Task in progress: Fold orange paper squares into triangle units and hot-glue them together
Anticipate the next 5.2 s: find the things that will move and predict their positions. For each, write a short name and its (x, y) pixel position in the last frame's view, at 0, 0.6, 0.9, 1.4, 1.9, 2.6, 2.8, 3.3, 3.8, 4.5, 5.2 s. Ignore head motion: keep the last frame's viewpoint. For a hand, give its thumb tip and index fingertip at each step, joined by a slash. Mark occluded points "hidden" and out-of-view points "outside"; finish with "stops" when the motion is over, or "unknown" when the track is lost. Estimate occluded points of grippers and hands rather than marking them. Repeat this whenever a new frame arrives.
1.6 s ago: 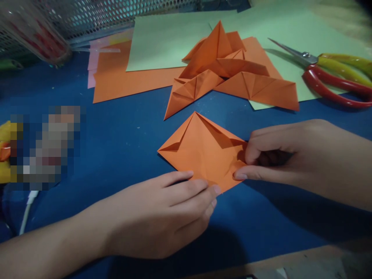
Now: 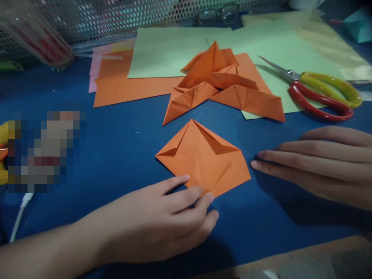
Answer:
partly folded orange paper square: (202, 159) (198, 156) (197, 155) (197, 156) (198, 159) (196, 158) (196, 158) (197, 158) (197, 156) (188, 153) (199, 220)
left hand: (200, 224)/(212, 215) (202, 210)/(220, 208) (200, 208)/(217, 207) (194, 199)/(202, 199) (190, 199)/(207, 199) (186, 194)/(204, 204) (195, 203)/(203, 205) (197, 207)/(200, 211) (188, 201)/(210, 197) (181, 177)/(188, 158) (179, 174)/(192, 169)
right hand: (289, 169)/(254, 177) (251, 166)/(231, 174) (231, 161)/(217, 164) (229, 163)/(217, 158) (232, 190)/(224, 185) (215, 180)/(214, 182) (216, 179)/(209, 182) (224, 161)/(220, 158) (228, 156)/(218, 155) (224, 202)/(230, 170) (236, 161)/(208, 179)

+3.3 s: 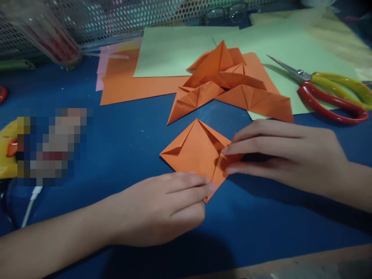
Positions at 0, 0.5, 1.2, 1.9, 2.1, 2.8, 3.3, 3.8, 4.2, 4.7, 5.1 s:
partly folded orange paper square: (201, 157) (201, 156) (192, 152) (203, 219) (198, 219) (209, 208) (207, 207) (204, 206) (206, 205) stops
left hand: (201, 206)/(203, 211) (192, 200)/(213, 197) (185, 176)/(193, 157) (183, 173)/(196, 168) (180, 175)/(186, 177) (177, 176)/(190, 161) (176, 166)/(183, 154) (167, 156)/(184, 155) (175, 162)/(189, 154) (178, 167)/(194, 152) (183, 169)/(195, 154)
right hand: (229, 162)/(225, 158) (233, 156)/(223, 155) (228, 202)/(234, 170) (242, 162)/(212, 178) (235, 214)/(202, 166) (233, 163)/(207, 153) (227, 164)/(207, 153) (228, 165)/(207, 161) (235, 161)/(210, 160) (236, 169)/(207, 167) (238, 171)/(203, 164)

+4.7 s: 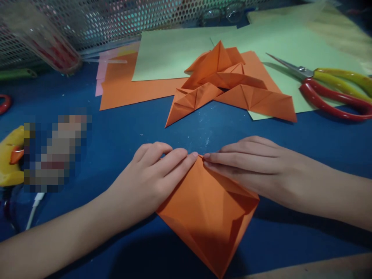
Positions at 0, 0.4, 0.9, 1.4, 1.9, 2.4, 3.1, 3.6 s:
right hand: (237, 173)/(208, 170) (239, 175)/(203, 168) (239, 175)/(203, 169) (238, 176)/(203, 170) (236, 176)/(214, 177) (251, 175)/(213, 181) (252, 188)/(217, 188) (229, 180)/(207, 154)

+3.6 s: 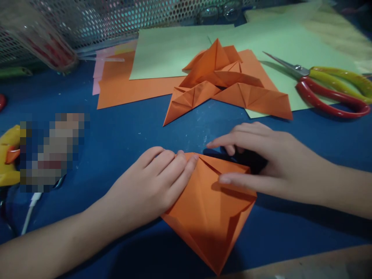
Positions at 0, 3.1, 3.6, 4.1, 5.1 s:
partly folded orange paper square: (209, 207) (217, 200) (216, 197) (235, 174) (219, 171)
left hand: (180, 170)/(191, 158) (182, 180)/(196, 161) (191, 191)/(185, 158) (212, 231)/(193, 180) (221, 239)/(229, 229)
right hand: (226, 177)/(205, 152) (230, 265)/(197, 250) unknown

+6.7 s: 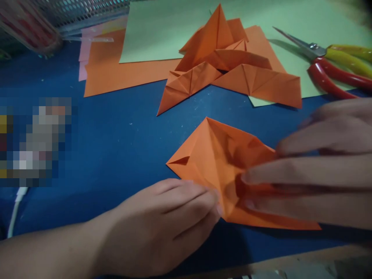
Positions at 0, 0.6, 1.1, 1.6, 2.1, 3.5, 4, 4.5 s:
partly folded orange paper square: (227, 172) (211, 169) (203, 163) stops
left hand: (203, 225)/(215, 215) (199, 223)/(196, 230) (207, 223)/(207, 232) unknown
right hand: (281, 188)/(249, 190) (242, 198)/(227, 214) (223, 194)/(221, 190) (214, 180)/(211, 166) (220, 175)/(206, 169) (215, 174)/(212, 163) (217, 169)/(217, 169) (218, 167)/(217, 168)

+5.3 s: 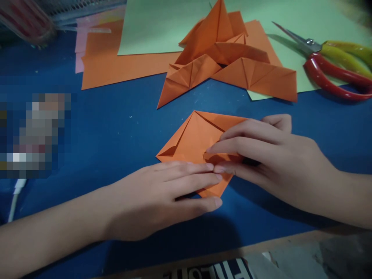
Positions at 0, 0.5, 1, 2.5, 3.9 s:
left hand: (193, 204)/(216, 203) (186, 202)/(215, 204) (181, 198)/(214, 204) (194, 188)/(189, 184) (204, 206)/(209, 204)
right hand: (220, 158)/(215, 156) (221, 161)/(210, 141) (235, 162)/(263, 83) (242, 186)/(237, 189) (231, 185)/(234, 185)

